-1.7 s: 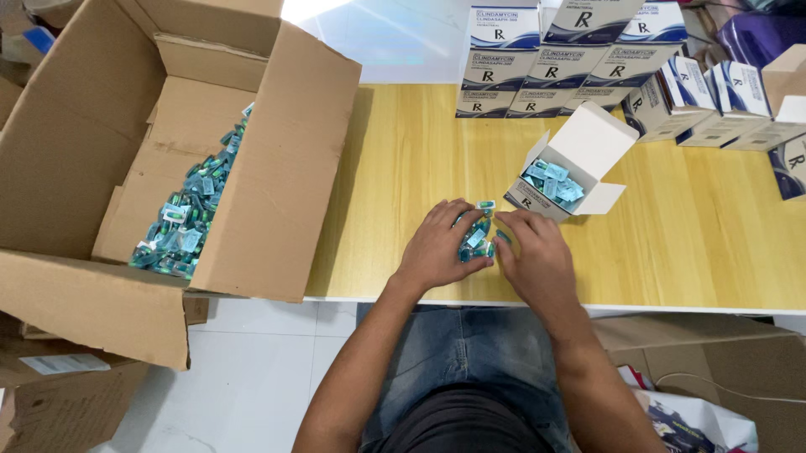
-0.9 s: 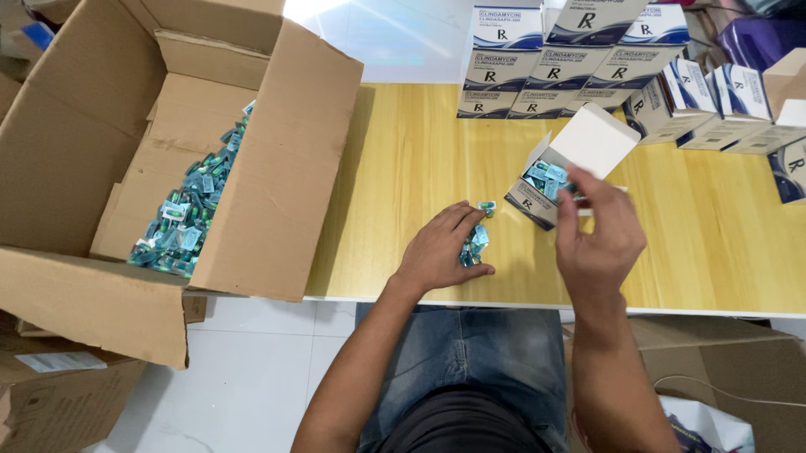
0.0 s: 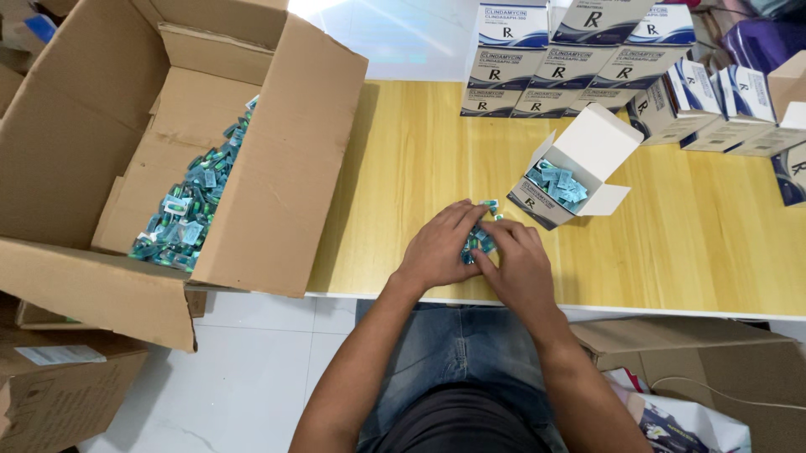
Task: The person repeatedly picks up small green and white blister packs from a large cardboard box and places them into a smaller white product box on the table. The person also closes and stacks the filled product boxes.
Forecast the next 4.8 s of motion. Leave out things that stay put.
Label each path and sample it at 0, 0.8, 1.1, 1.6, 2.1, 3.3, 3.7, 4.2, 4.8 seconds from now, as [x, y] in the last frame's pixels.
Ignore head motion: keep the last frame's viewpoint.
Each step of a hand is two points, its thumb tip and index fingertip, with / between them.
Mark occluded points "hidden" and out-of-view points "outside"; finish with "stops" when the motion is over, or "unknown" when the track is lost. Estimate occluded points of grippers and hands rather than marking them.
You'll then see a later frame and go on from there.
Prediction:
bunch of green and white blister packs: [477, 242] [484, 233] [489, 231] [490, 236] [488, 235] [488, 232] stops
left hand: [481, 258]/[483, 204] [497, 260]/[504, 199] [495, 254]/[500, 216] [502, 249]/[501, 220] [499, 252]/[508, 213] [499, 248]/[490, 191] [488, 246]/[490, 190] [490, 247]/[484, 187] [494, 252]/[483, 189]
right hand: [478, 251]/[484, 224] [486, 243]/[488, 229] [490, 243]/[492, 228] [506, 234]/[510, 221] [510, 233]/[515, 220] [553, 198]/[564, 173] [480, 244]/[484, 222] [482, 233]/[482, 217] [556, 173]/[570, 154]

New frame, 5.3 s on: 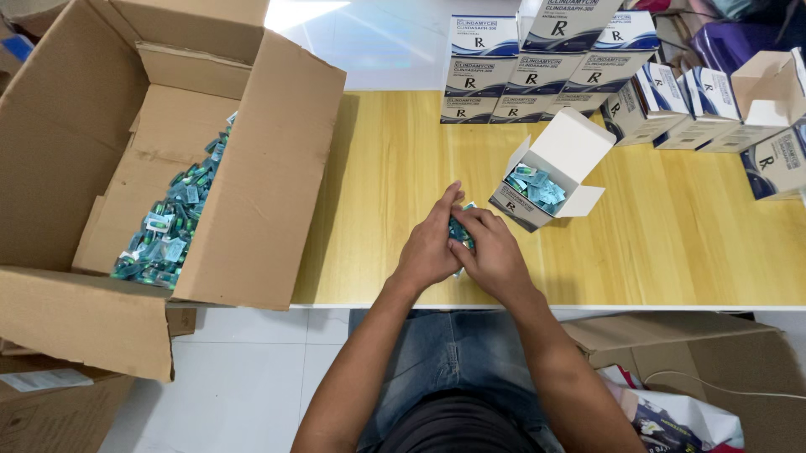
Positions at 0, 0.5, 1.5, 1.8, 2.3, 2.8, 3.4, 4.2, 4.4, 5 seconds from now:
left hand: [468, 243]/[456, 182] [471, 249]/[463, 189] [476, 252]/[468, 200] [477, 251]/[468, 201] [472, 252]/[465, 195] [474, 249]/[465, 194] [477, 254]/[467, 199] stops
right hand: [452, 244]/[455, 213] [463, 231]/[459, 218] [547, 196]/[560, 188] [557, 180]/[565, 167] [467, 251]/[468, 213] [473, 233]/[474, 205] [471, 234]/[471, 226] [488, 249]/[491, 222] [479, 268]/[483, 233] [475, 243]/[478, 226]

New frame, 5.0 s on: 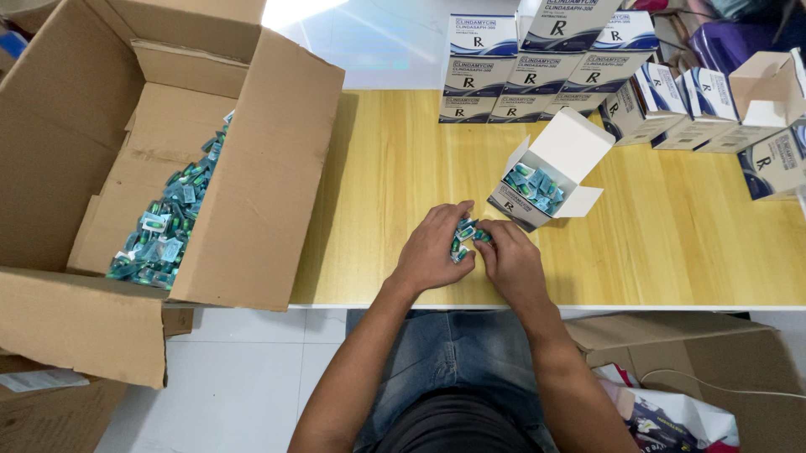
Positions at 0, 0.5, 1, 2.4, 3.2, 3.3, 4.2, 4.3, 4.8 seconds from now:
right hand: [476, 242]/[479, 225] [477, 239]/[476, 226] [520, 228]/[517, 211] [531, 201]/[541, 185] [477, 245]/[471, 227] [477, 246]/[466, 230] [475, 241]/[474, 234] [476, 241]/[474, 232] [572, 177]/[573, 156]

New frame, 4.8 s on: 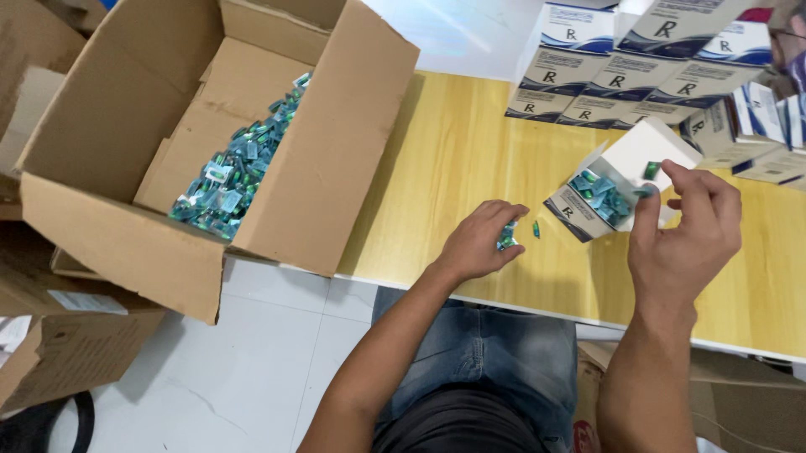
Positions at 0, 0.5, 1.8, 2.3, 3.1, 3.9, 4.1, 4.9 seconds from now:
left hand: [519, 252]/[524, 211] [508, 245]/[520, 196] [525, 255]/[520, 191] [521, 252]/[518, 194] [519, 250]/[520, 184] [528, 258]/[524, 192] stops
right hand: [656, 193]/[664, 171] [505, 245]/[507, 223] [580, 207]/[592, 188] [521, 228]/[532, 200] [511, 236]/[504, 219] [624, 205]/[619, 191] [627, 200]/[620, 182] [650, 202]/[643, 198]

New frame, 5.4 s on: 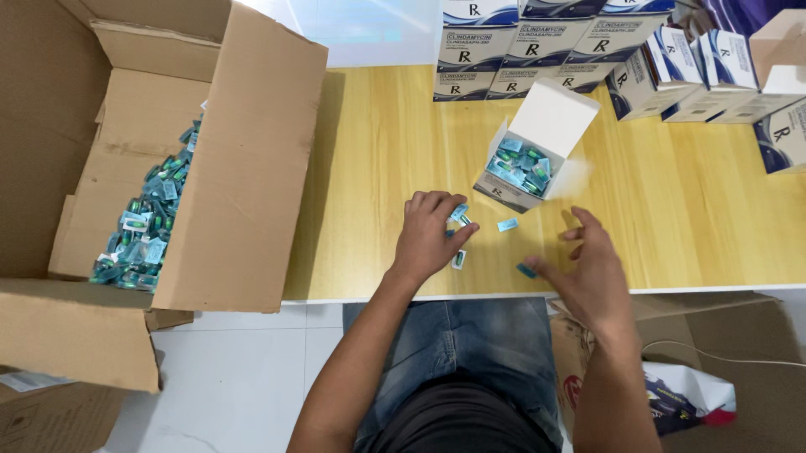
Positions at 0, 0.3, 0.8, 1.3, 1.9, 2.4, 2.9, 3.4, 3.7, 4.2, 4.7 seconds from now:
left hand: [476, 229]/[463, 200] [467, 208]/[455, 193] [469, 213]/[451, 191] [466, 210]/[450, 185] [467, 209]/[449, 184] [467, 210]/[450, 183] [467, 210]/[450, 184] [468, 211]/[451, 184] [469, 211]/[449, 185] [468, 212]/[450, 185] [491, 244]/[471, 192]
right hand: [530, 264]/[576, 215] [505, 260]/[528, 221] [499, 246]/[517, 220] [501, 244]/[516, 221] [503, 243]/[516, 222] [504, 245]/[515, 222] [505, 246]/[514, 223] [506, 246]/[514, 224] [505, 247]/[513, 224] [504, 246]/[514, 224] [491, 241]/[496, 216]

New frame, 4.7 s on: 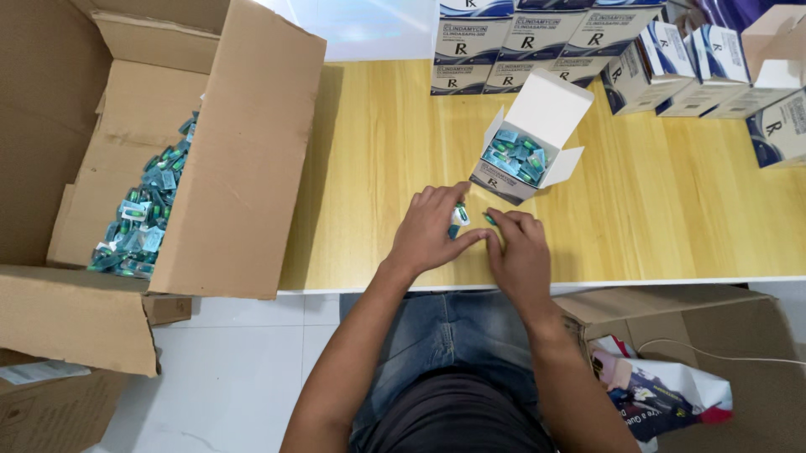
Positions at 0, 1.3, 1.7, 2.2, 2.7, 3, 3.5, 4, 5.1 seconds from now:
open white and blue product box: [520, 155] [520, 155] [520, 155] [520, 155] [520, 155] [514, 159] [501, 168] [518, 174] [514, 178]
bunch of green and white blister packs: [457, 221] [454, 230] [451, 224] [441, 225] [459, 216] [447, 212] stops
single blue-green blister pack: [490, 219] [469, 232] hidden hidden hidden hidden hidden hidden hidden
left hand: [485, 234]/[466, 183] [460, 203]/[457, 177] [449, 194]/[446, 171] [444, 200]/[448, 184] [472, 229]/[463, 212] [458, 213]/[448, 210] [458, 206]/[450, 204] [463, 215]/[450, 177] [500, 190]/[502, 174]
right hand: [486, 231]/[491, 207] [462, 236]/[470, 204] [447, 244]/[455, 201] [452, 212]/[452, 198] [491, 193]/[492, 173] [503, 197]/[581, 156] [494, 201]/[525, 149] [515, 206]/[538, 164] [532, 190]/[553, 160]

